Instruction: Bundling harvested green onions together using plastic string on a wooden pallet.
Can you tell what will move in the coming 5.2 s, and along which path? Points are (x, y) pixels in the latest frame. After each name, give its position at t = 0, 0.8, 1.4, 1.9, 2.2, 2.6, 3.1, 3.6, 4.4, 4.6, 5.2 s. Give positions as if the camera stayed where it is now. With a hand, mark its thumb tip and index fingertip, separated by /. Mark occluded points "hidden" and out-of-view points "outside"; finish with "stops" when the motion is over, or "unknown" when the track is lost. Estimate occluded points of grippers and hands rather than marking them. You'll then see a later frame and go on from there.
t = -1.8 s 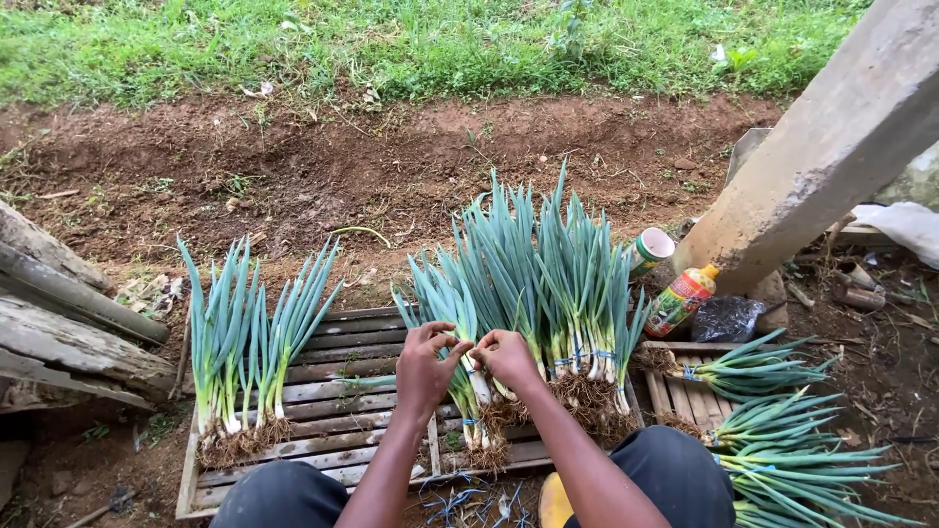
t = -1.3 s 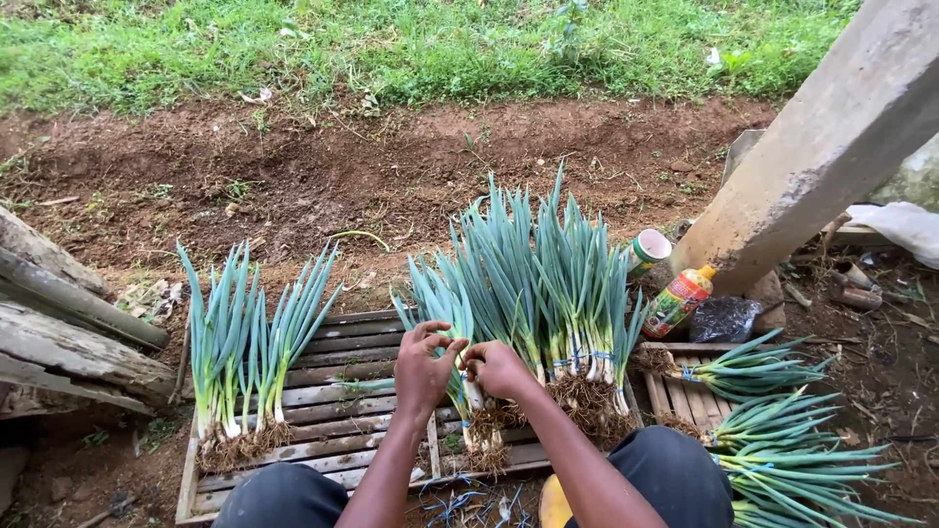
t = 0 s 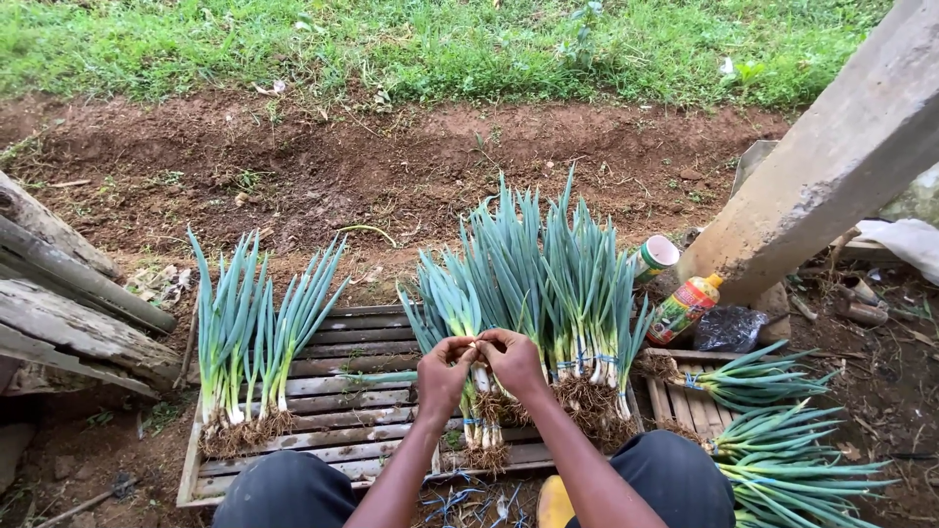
bunch of green onions: (462, 314) (459, 312) (462, 315) (463, 314) (464, 312) (464, 310) (464, 309) (464, 308) (460, 309) (460, 310) (514, 257)
left hand: (479, 354)/(475, 343) (478, 354)/(479, 356) (480, 368)/(482, 372) (474, 352)/(476, 356) (476, 351)/(478, 355) (475, 355)/(475, 360) (469, 348)/(471, 354) (465, 348)/(472, 357) (480, 347)/(456, 350) (470, 348)/(462, 350) (530, 347)/(503, 316)
right hand: (476, 346)/(472, 343) (485, 362)/(494, 332) (486, 358)/(489, 348) (491, 359)/(486, 355) (492, 361)/(482, 358) (484, 357)/(481, 356) (492, 354)/(492, 353) (489, 352)/(487, 352) (497, 342)/(486, 348) (494, 343)/(486, 354) (612, 320)/(616, 296)

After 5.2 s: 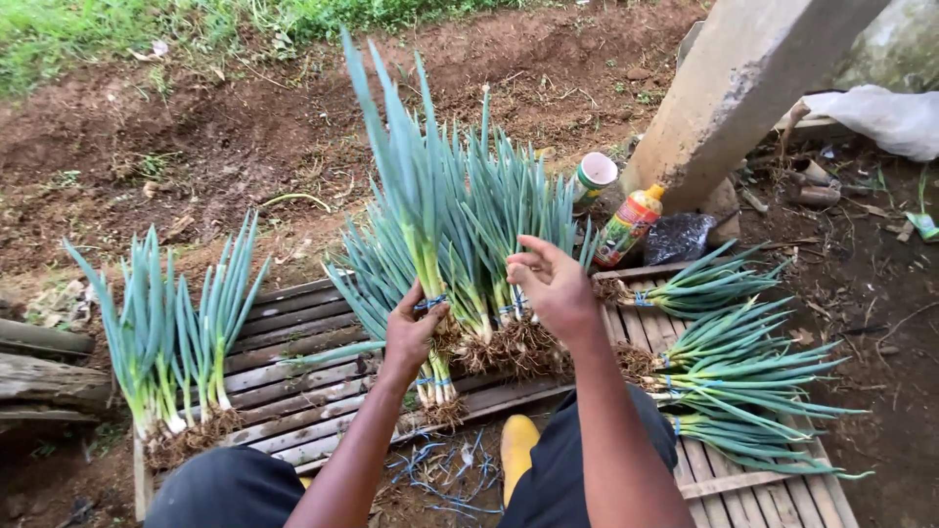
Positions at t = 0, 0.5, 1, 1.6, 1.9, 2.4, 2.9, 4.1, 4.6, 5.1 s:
bunch of green onions: (414, 213) (467, 218) (455, 226) (452, 238) stops
blue plastic string: hidden hidden hidden hidden hidden (418, 437) (431, 437) (383, 436) (374, 459) hidden
left hand: (450, 306)/(421, 277) (501, 302)/(476, 272) (483, 309)/(459, 294) (389, 402)/(381, 399) (402, 450)/(390, 439) (407, 444)/(402, 442) (426, 447)/(415, 441) (378, 439)/(374, 431) (298, 439)/(304, 434) (269, 460)/(279, 449)
right hand: (511, 271)/(519, 241) (523, 271)/(524, 251) (488, 259)/(486, 263) (469, 255)/(470, 266) (447, 278)/(447, 289) (436, 307)/(438, 310) (430, 321)/(428, 317) (389, 453)/(367, 411) (413, 444)/(408, 453) (433, 489)/(449, 484)

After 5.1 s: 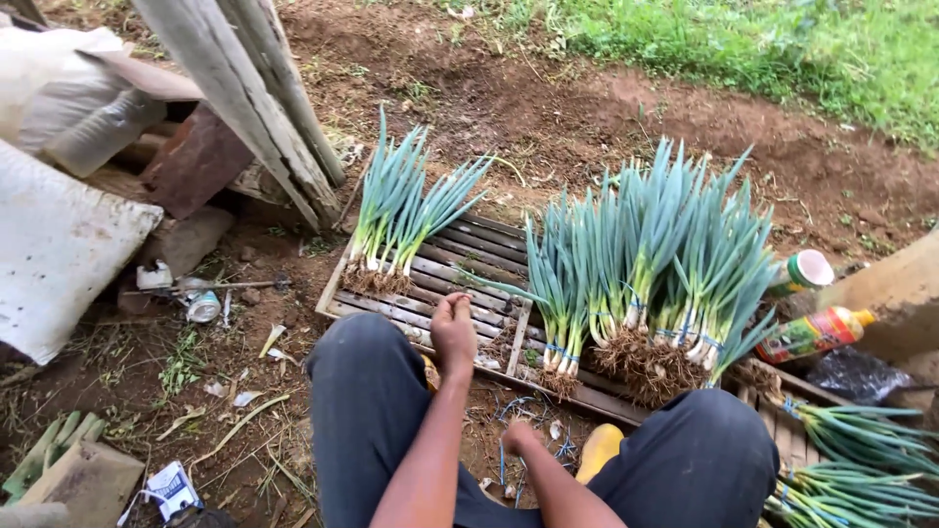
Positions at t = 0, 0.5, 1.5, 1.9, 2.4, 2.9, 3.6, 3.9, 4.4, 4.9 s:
blue plastic string: hidden hidden hidden hidden hidden (502, 290) (566, 206) (559, 202) (581, 206) (505, 187)
left hand: (463, 302)/(472, 300) (498, 300)/(505, 300) (503, 293)/(503, 290) (501, 292)/(502, 293) (471, 304)/(474, 309) (477, 250)/(481, 250) (483, 128)/(493, 140) (474, 142)/(481, 150) (421, 120)/(427, 126) (468, 139)/(477, 145)
right hand: (501, 431)/(512, 437) (508, 344)/(509, 339) (515, 336)/(512, 343) (522, 332)/(519, 337) (490, 337)/(483, 345) (515, 308)/(514, 302) (603, 235)/(606, 232) (625, 226)/(626, 220) (634, 219)/(635, 218) (544, 214)/(553, 177)

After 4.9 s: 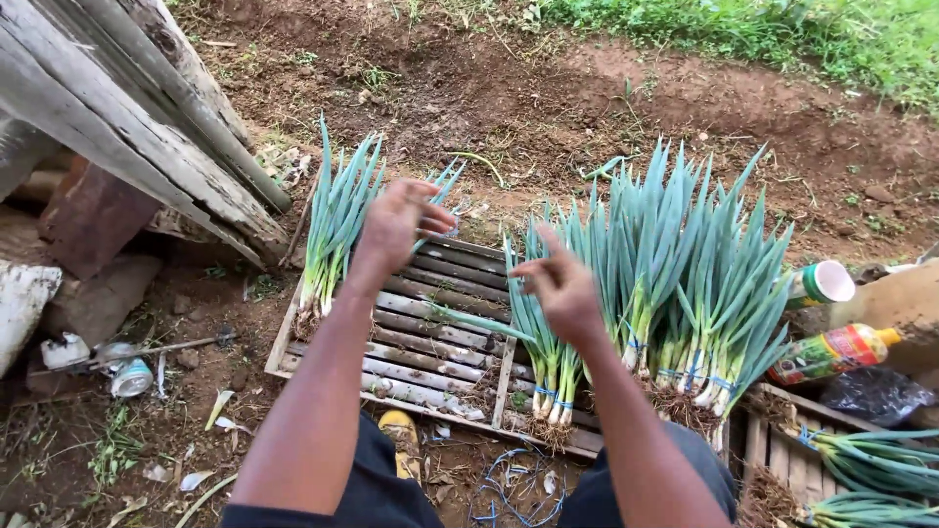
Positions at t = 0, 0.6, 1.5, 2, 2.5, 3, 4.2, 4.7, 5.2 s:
bunch of green onions: (425, 202) (425, 202) (425, 202) (425, 202) (425, 202) (425, 202) (425, 202) (352, 221) (355, 213)
blue plastic string: (477, 242) (478, 248) (500, 260) (494, 246) (492, 228) (508, 255) (554, 236) (531, 221) (530, 222)
left hand: (423, 184)/(436, 188) (446, 194)/(462, 203) (501, 288)/(507, 253) (452, 244)/(453, 250) (415, 220)/(419, 227) (476, 283)/(478, 290) (358, 332)/(354, 325) (380, 317)/(353, 301) (389, 310)/(375, 314)
right hand: (528, 274)/(537, 225) (492, 269)/(471, 268) (508, 269)/(496, 262) (534, 258)/(532, 253) (607, 236)/(597, 230) (536, 248)/(522, 251) (550, 236)/(544, 230) (524, 228)/(517, 223) (524, 229)/(517, 225)

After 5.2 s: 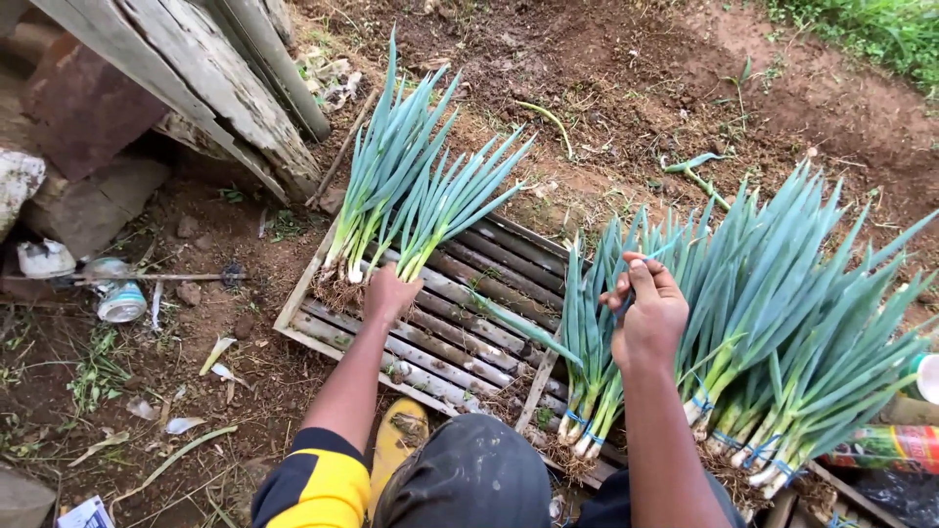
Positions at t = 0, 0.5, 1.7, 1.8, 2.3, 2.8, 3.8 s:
bunch of green onions: (443, 213) outside outside outside outside outside outside
blue plastic string: (648, 260) (681, 297) hidden hidden hidden (783, 330) (801, 350)
left hand: (426, 289)/(409, 289) (449, 295)/(434, 291) (799, 422)/(772, 426) (791, 426)/(760, 399) (724, 335)/(712, 335) (671, 332)/(670, 314) (698, 317)/(692, 277)
right hand: (637, 265)/(630, 258) (662, 303)/(655, 297) (813, 377)/(796, 408) (824, 384)/(811, 424) (820, 361)/(811, 393) (714, 301)/(701, 306) (716, 316)/(704, 326)

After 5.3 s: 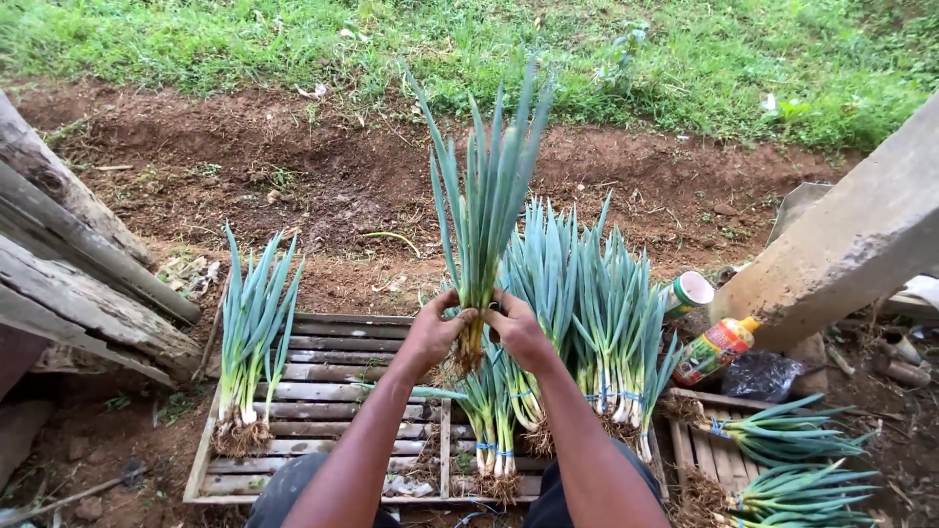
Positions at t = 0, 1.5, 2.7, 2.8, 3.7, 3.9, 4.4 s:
bunch of green onions: (478, 235) (437, 232) (328, 253) (331, 254) (269, 293) (278, 286) (304, 271)
blue plastic string: hidden (497, 297) (513, 311) (505, 305) (493, 312) (503, 307) (503, 308)
left hand: (483, 315)/(469, 295) (471, 288)/(470, 287) (363, 260)/(369, 255) (366, 264)/(376, 258) (299, 282)/(313, 284) (322, 280)/(336, 280) (348, 278)/(357, 276)
right hand: (476, 303)/(467, 297) (456, 301)/(451, 294) (484, 297)/(479, 292) (451, 310)/(453, 291) (459, 303)/(454, 302) stops

